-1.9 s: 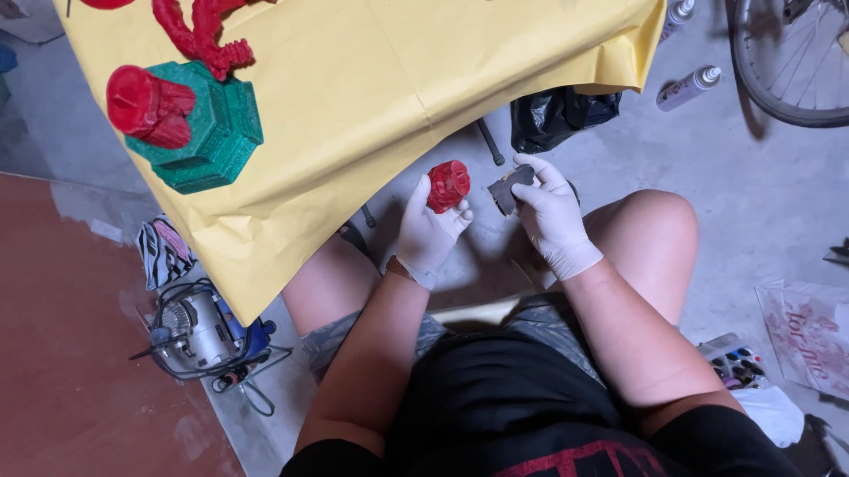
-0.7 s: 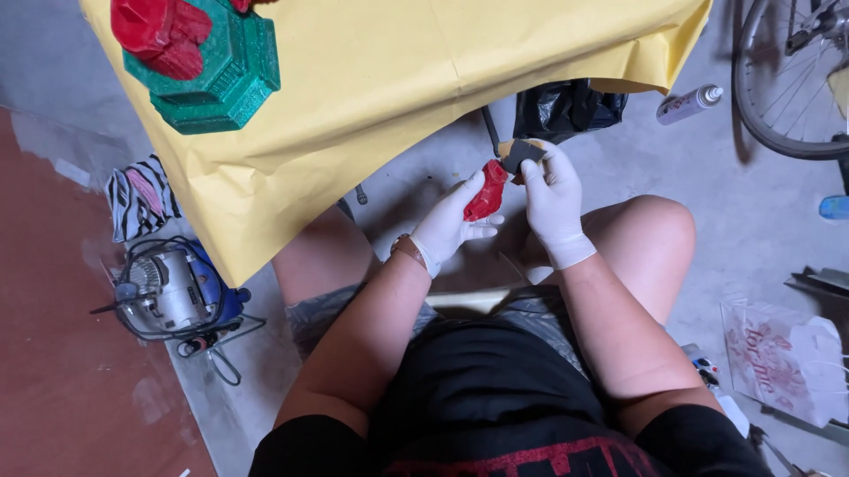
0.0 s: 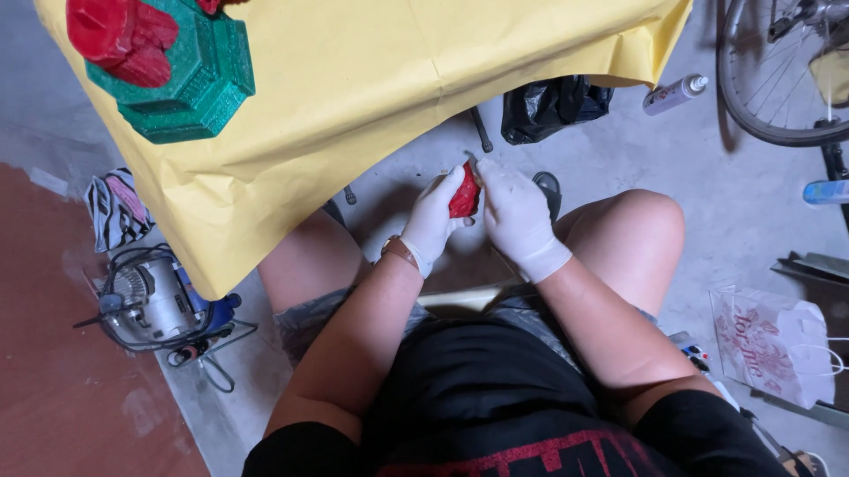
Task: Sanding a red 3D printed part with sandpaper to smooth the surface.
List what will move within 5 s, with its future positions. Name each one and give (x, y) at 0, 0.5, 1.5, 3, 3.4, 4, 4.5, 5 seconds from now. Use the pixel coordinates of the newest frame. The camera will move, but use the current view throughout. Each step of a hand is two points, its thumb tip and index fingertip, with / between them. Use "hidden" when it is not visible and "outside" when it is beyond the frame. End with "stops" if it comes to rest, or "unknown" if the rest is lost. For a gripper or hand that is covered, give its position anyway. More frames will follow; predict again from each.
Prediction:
red 3D printed torso part: (464, 192) (463, 193) (475, 195) (475, 197) (476, 206) (474, 206) (471, 188) (476, 191)
small worn sandpaper scrap: (475, 167) (474, 170) (506, 180) (492, 172) (501, 179) (506, 182) (507, 172) (514, 175)
left hand: (466, 163)/(468, 176) (463, 165)/(464, 183) (462, 162)/(477, 176) (470, 167)/(483, 180) (477, 177)/(489, 190) (479, 177)/(489, 192) (464, 166)/(477, 171) (471, 168)/(488, 173)
right hand: (489, 186)/(480, 164) (484, 189)/(476, 166) (497, 173)/(498, 174) (497, 175)/(498, 177) (500, 186)/(507, 185) (490, 194)/(502, 188) (509, 177)/(514, 168) (512, 176)/(511, 160)

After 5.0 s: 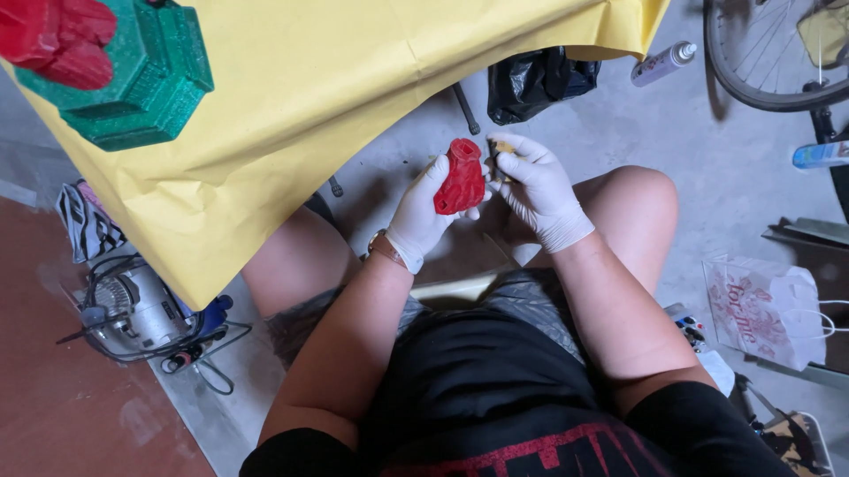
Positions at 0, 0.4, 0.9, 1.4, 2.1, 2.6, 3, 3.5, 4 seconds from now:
red 3D printed torso part: (460, 178) (461, 179) (470, 184) (468, 184) (464, 185) (478, 183) (471, 180) (464, 178) (471, 193)
left hand: (453, 154)/(471, 158) (445, 149)/(469, 163) (467, 156)/(479, 167) (462, 156)/(478, 168) (483, 172)/(475, 170) (502, 187)/(480, 167) (495, 187)/(474, 168) (486, 187)/(469, 173) (485, 205)/(478, 174)
right hand: (497, 158)/(495, 142) (496, 157)/(507, 146) (485, 154)/(494, 142) (492, 151)/(500, 142) (488, 164)/(489, 157) (505, 135)/(503, 133) (504, 149)/(505, 147) (490, 147)/(491, 155) (500, 155)/(495, 152)

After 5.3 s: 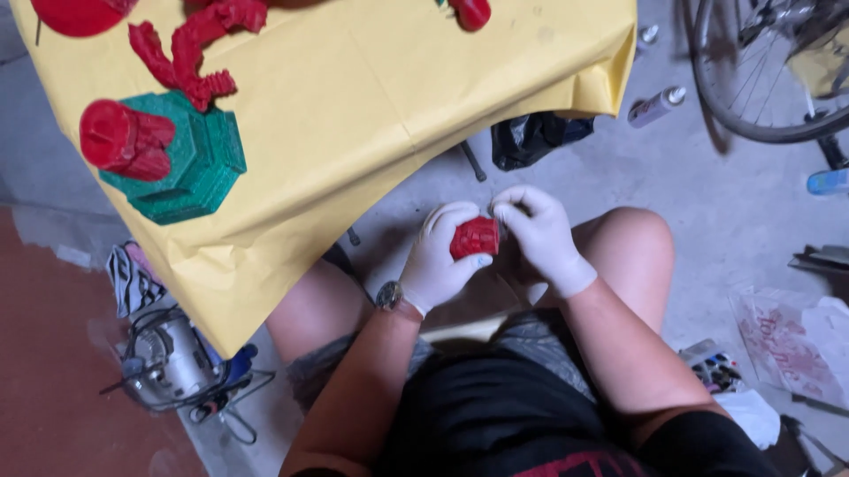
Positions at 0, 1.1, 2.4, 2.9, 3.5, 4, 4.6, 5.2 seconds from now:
red 3D printed torso part: (474, 238) (464, 239) (468, 246) (465, 240) (478, 243) (479, 243) (480, 228) (362, 85)
small worn sandpaper scrap: (496, 219) (520, 191) (531, 203) (529, 200) (492, 217) (475, 211) (484, 194) (524, 179)
left hand: (491, 259)/(476, 212) (451, 233)/(468, 207) (445, 217)/(493, 226) (440, 211)/(489, 224) (455, 203)/(494, 222) (460, 205)/(476, 218) (468, 201)/(474, 202) (384, 108)/(353, 41)
right hand: (495, 209)/(494, 201) (524, 176)/(525, 170) (516, 187)/(520, 187) (510, 188)/(514, 182) (486, 212)/(490, 210) (468, 208)/(479, 202) (477, 186)/(481, 181) (527, 161)/(527, 161)

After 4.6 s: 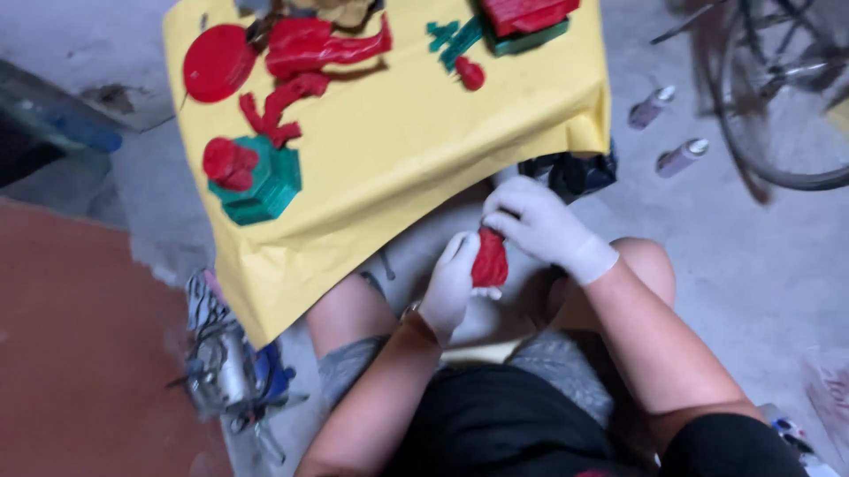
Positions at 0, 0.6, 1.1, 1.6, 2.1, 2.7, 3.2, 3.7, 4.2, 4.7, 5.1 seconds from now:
red 3D printed torso part: (488, 258) (391, 140) (407, 150) (386, 134) (370, 118) (339, 117) stops
red 3D printed hip part with peg: (229, 164) (229, 164) (229, 164) (229, 164) (229, 164) (228, 176) (389, 237) (463, 279) (337, 149) (331, 152) (326, 155)
small worn sandpaper scrap: (488, 227) (532, 220) (519, 232) (516, 233) (517, 235) (518, 220) (499, 224) (469, 147) (407, 101) (419, 97) (419, 97)
large brown-backed sandpaper sheet: (338, 9) (338, 9) (338, 9) (338, 9) (338, 9) (338, 9) (338, 9) (338, 9) (338, 9) (338, 9) outside
left hand: (477, 234)/(484, 237) (406, 157)/(384, 111) (408, 170)/(416, 122) (406, 142)/(375, 90) (394, 129)/(357, 78) (254, 181)/(185, 164) (402, 246)/(400, 234) (470, 292)/(462, 255) (352, 169)/(321, 129) (326, 73)/(300, 40) outside
right hand: (482, 220)/(486, 216) (533, 206)/(533, 206) (515, 219)/(515, 218) (510, 222)/(509, 220) (514, 224)/(512, 222) (515, 218)/(512, 201) (501, 224)/(502, 212) (475, 148)/(483, 122) (412, 97)/(403, 60) (475, 170)/(473, 150) (547, 149)/(545, 133)

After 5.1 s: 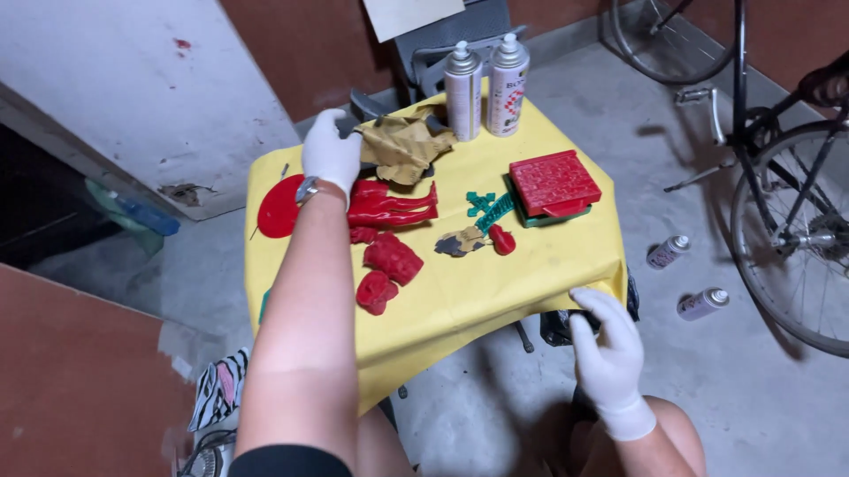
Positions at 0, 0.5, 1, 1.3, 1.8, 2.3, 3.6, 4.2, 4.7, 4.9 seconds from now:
large brown-backed sandpaper sheet: (401, 146) (436, 183) (508, 231) (577, 261) (577, 323) (546, 357) (390, 165) stops
small fresh sandpaper piece: hidden hidden hidden hidden hidden hidden (528, 331) (511, 372) (519, 378) (521, 365)
left hand: (353, 135)/(346, 115) (372, 154)/(371, 123) (443, 240)/(469, 153) (563, 257)/(560, 202) (578, 290)/(573, 282) (555, 308)/(564, 300) (516, 341)/(519, 338) (508, 376)/(507, 349) (511, 371)/(510, 367) (495, 361)/(491, 359)
right hand: (579, 313)/(578, 299) (472, 196)/(484, 127) (580, 208)/(563, 177) (624, 254)/(606, 220) (655, 288)/(624, 262) (584, 329)/(581, 328) (522, 342)/(534, 305) (533, 367)/(519, 376) (508, 371)/(513, 368) (522, 359)/(525, 357)

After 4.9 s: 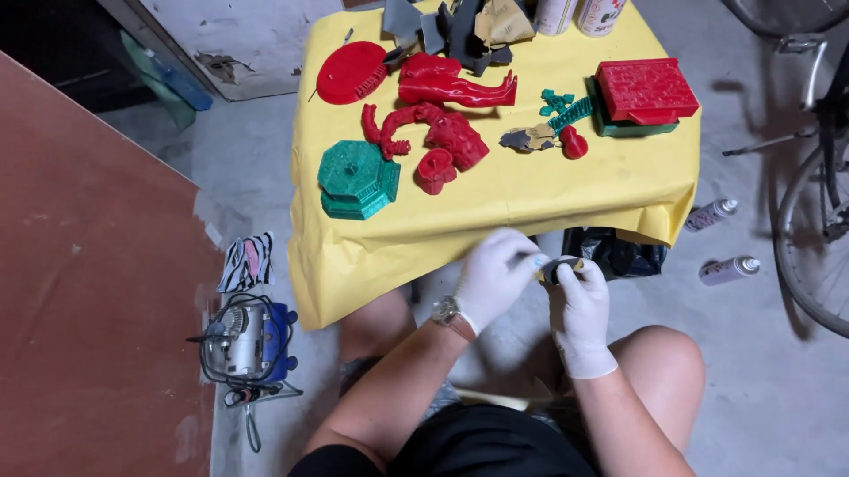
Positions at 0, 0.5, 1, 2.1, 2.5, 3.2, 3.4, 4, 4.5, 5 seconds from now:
red 3D printed hip part with peg: (435, 171) (448, 179) (520, 273) (524, 283) (523, 290) (519, 301) (522, 302) stops
small fresh sandpaper piece: (558, 270) (560, 275) (572, 266) (556, 276) (550, 285) (541, 308) (552, 298) (554, 301) (572, 283) (558, 292)
left hand: (544, 253)/(540, 251) (456, 187)/(434, 150) (535, 283)/(524, 240) (535, 294)/(526, 253) (535, 307)/(524, 265) (528, 313)/(527, 277) (532, 314)/(525, 276) (532, 307)/(528, 280) (531, 299)/(527, 276) (544, 308)/(521, 275)
right hand: (561, 265)/(564, 264) (561, 268)/(566, 261) (574, 277)/(573, 267) (570, 288)/(554, 271) (572, 304)/(545, 285) (562, 316)/(535, 309) (575, 307)/(551, 298) (557, 295)/(550, 291) (578, 286)/(570, 278) (564, 291)/(559, 279)

